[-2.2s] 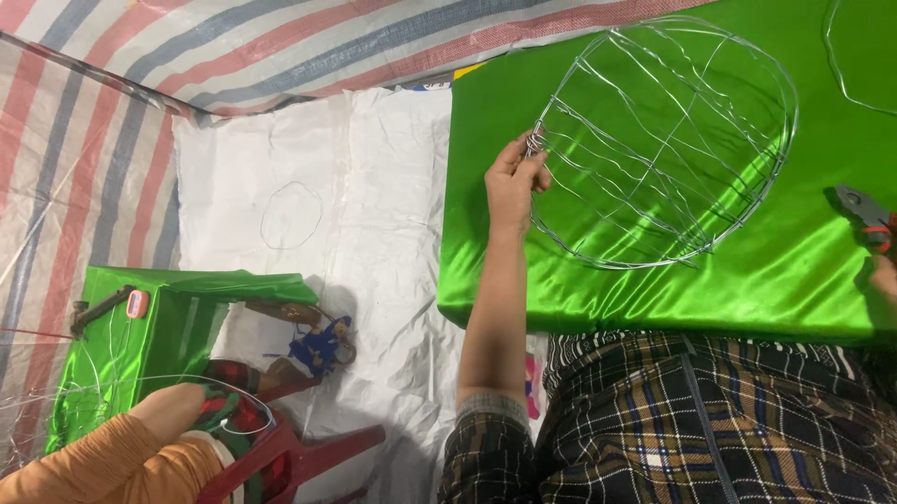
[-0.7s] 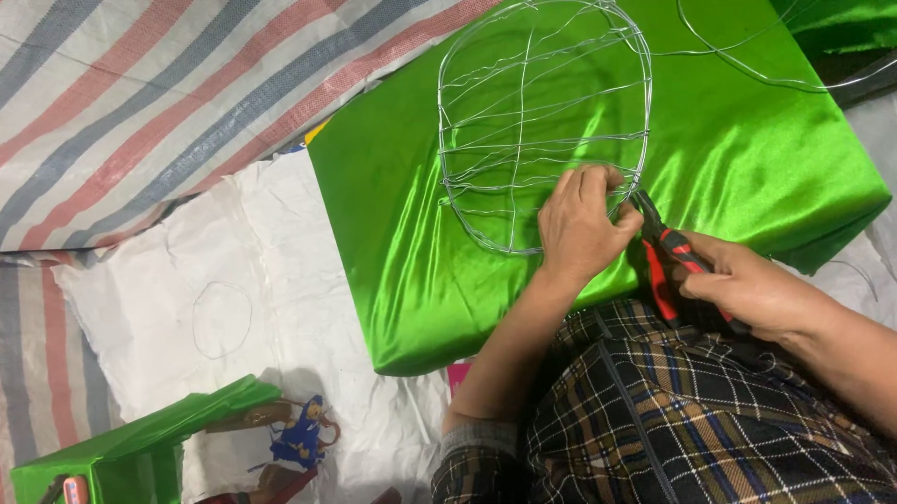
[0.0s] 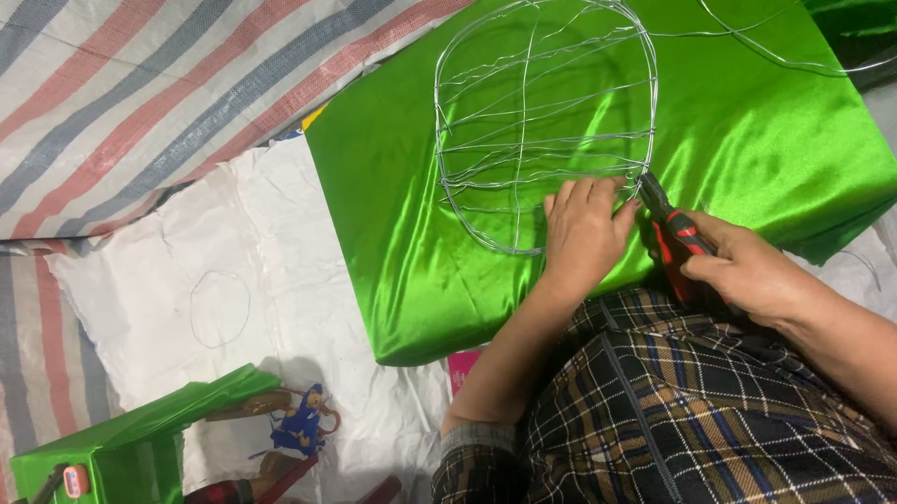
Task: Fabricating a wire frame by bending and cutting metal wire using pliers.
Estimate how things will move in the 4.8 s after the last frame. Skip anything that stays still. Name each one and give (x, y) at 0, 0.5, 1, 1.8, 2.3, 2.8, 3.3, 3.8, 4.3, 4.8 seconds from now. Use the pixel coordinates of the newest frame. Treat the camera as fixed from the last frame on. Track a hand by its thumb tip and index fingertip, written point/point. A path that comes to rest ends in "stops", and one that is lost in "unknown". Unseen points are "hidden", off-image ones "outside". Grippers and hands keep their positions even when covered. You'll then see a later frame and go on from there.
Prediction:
round wire frame with cross wires: (545, 123) (532, 123) (533, 143) (537, 151) (538, 154) (538, 161) (548, 162) stops
red and black pliers: (673, 235) (675, 240) (684, 242) (686, 246) (708, 247) (704, 245) (708, 228) (705, 218) (699, 229) (701, 213)
left hand: (636, 204)/(620, 185) (639, 203)/(618, 195) (641, 225)/(631, 209) (648, 226)/(639, 215) (645, 228)/(634, 223) (642, 227)/(633, 218) (656, 258)/(638, 209) (637, 269)/(626, 222) (652, 247)/(616, 203) (659, 266)/(628, 212)
right hand: (688, 270)/(660, 235) (688, 277)/(657, 231) (696, 276)/(665, 226) (684, 273)/(675, 229) (709, 268)/(695, 262) (704, 258)/(693, 253) (712, 246)/(681, 219) (706, 235)/(681, 213) (697, 243)/(671, 218) (698, 230)/(688, 222)

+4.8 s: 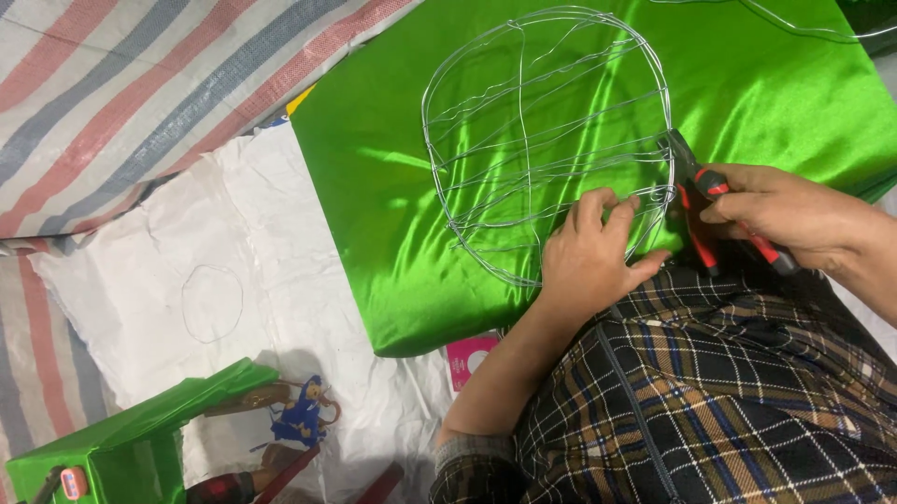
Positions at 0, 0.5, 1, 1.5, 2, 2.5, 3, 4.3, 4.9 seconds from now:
round wire frame with cross wires: (548, 146) (533, 141) (520, 139) (523, 141) (523, 145) (524, 131) (540, 170) (537, 186) (577, 97)
red and black pliers: (708, 197) (703, 229) (697, 234) (696, 232) (691, 231) (712, 187) (717, 179) (805, 182) (770, 191)
left hand: (664, 255)/(632, 200) (654, 231)/(637, 190) (635, 225)/(632, 209) (634, 225)/(632, 222) (641, 227)/(631, 220) (631, 187)/(619, 156) (646, 177)/(627, 154) (648, 234)/(657, 225) (457, 177)/(448, 142)
right hand: (704, 216)/(693, 207) (712, 250)/(679, 237) (697, 254)/(668, 236) (697, 250)/(673, 241) (688, 245)/(670, 221) (719, 220)/(697, 156) (723, 209)/(690, 148) (792, 205)/(766, 144) (768, 213)/(740, 162)

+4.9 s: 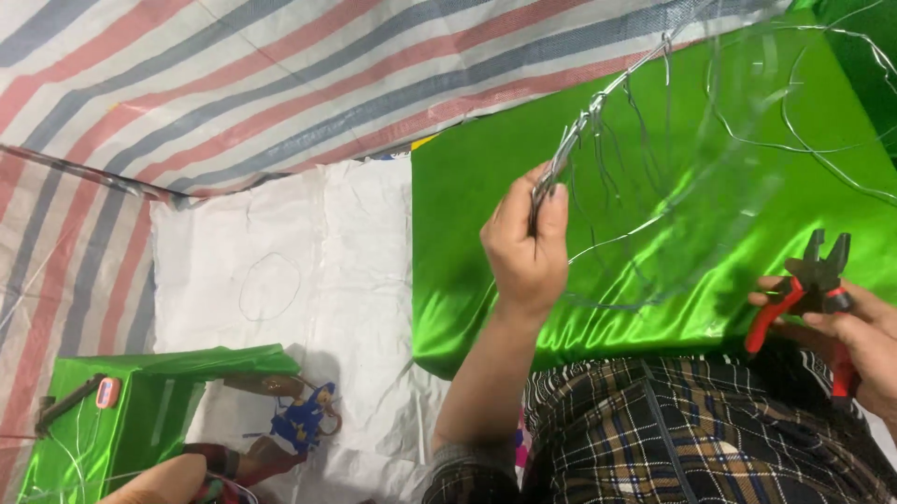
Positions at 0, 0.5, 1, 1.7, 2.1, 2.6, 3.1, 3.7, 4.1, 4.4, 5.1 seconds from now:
round wire frame with cross wires: (662, 157) (651, 204) (651, 244) (685, 229) (712, 236) (691, 230) (642, 200) (640, 198) (646, 201) (641, 200) (639, 194)
red and black pliers: (813, 301) (802, 314) (760, 402) (746, 365) (687, 348) (685, 382) (684, 377) (695, 351) (688, 358) (699, 350) (680, 345)
left hand: (557, 192)/(557, 168) (552, 266)/(545, 250) (546, 292)/(540, 265) (586, 284)/(584, 279) (597, 278)/(609, 282) (603, 278)/(614, 278) (617, 283)/(632, 277) (616, 279)/(624, 276) (626, 286)/(632, 281) (621, 281)/(628, 278) (610, 265)/(618, 265)
right hand: (808, 319)/(789, 271) (820, 278)/(795, 266) (795, 447)/(731, 399) (766, 403)/(713, 361) (718, 381)/(669, 336) (722, 414)/(680, 365) (725, 412)/(681, 368) (726, 395)/(698, 357) (723, 394)/(701, 362) (735, 401)/(717, 378) (702, 400)/(696, 383)

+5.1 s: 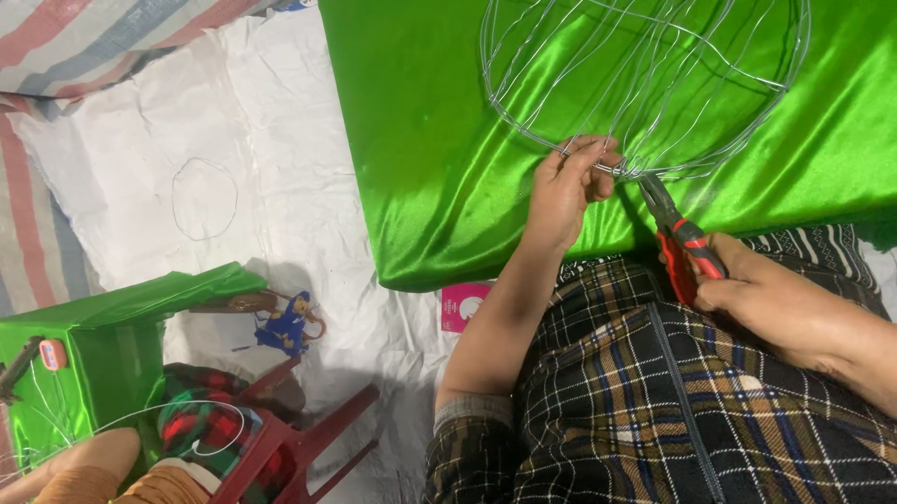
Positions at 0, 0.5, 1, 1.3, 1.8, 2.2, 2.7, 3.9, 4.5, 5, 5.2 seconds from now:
round wire frame with cross wires: (645, 35) (657, 36) (649, 22) (646, 23) (663, 43) (668, 40) (678, 41) (686, 39) (695, 46) stops
red and black pliers: (681, 239) (671, 236) (673, 230) (670, 226) (659, 233) (667, 228) (672, 244) (687, 240) stops
left hand: (600, 147)/(611, 144) (603, 159)/(612, 153) (597, 154)/(608, 146) (620, 158)/(631, 151) (601, 167)/(616, 164) (602, 159)/(620, 156) (616, 154)/(629, 151) (620, 158)/(634, 158) (616, 166)/(628, 169) (616, 171)/(629, 171) (616, 175)/(628, 172)
right hand: (702, 300)/(696, 281) (687, 295)/(693, 282) (693, 281)/(686, 268) (688, 282)/(682, 262) (684, 286)/(671, 269) (685, 286)/(661, 245) (668, 282)/(640, 249) (696, 283)/(652, 260) (687, 268)/(661, 267) (682, 260)/(664, 273) (685, 258)/(667, 269)

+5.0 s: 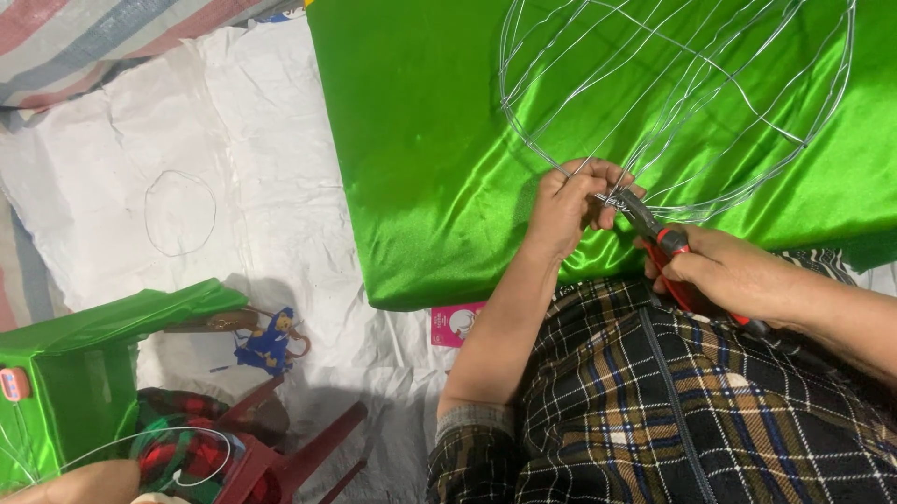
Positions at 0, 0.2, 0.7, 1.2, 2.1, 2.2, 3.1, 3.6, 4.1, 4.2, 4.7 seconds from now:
round wire frame with cross wires: (677, 67) (679, 65) (661, 54) (651, 33) (552, 122) (555, 117) (567, 125) (564, 126) (581, 134) (582, 132) (619, 80)
red and black pliers: (670, 249) (670, 248) (692, 246) (658, 259) (698, 226) (700, 218) (702, 221) (713, 216) (745, 216) (756, 217) (690, 263)
left hand: (603, 182)/(616, 183) (604, 186)/(615, 184) (596, 165)/(605, 166) (566, 147)/(580, 149) (455, 186)/(458, 184) (435, 184)/(461, 179) (430, 173)/(453, 183) (441, 180)/(460, 181) (479, 175)/(485, 181) (483, 177)/(490, 183) (547, 176)/(592, 187)
right hand: (668, 267)/(651, 279) (671, 264)/(653, 276) (692, 266)/(648, 256) (674, 292)/(631, 270) (705, 256)/(663, 227) (707, 256)/(667, 223) (706, 255)/(671, 228) (717, 255)/(675, 216) (753, 266)/(700, 205) (761, 267)/(709, 205) (718, 294)/(670, 247)

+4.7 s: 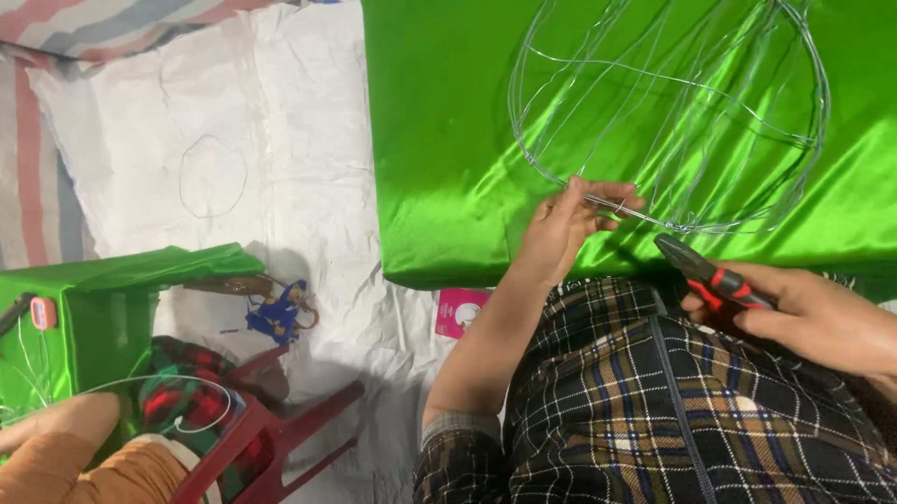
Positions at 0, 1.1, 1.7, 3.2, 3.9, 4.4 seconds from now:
round wire frame with cross wires: (669, 87) (706, 82) (710, 81) (717, 76) (710, 83) (696, 88)
red and black pliers: (715, 284) (701, 266) (703, 268) (701, 262) (692, 259) (695, 268)
left hand: (581, 177)/(626, 192) (629, 186)/(645, 159) (643, 193)/(647, 148) (656, 197)/(661, 154) (646, 202)/(653, 159) (619, 192)/(623, 167)
right hand: (740, 319)/(696, 265) (726, 302)/(676, 266) (714, 301)/(691, 260) (704, 296)/(680, 276) (697, 290)/(680, 278) (706, 310)/(671, 255)

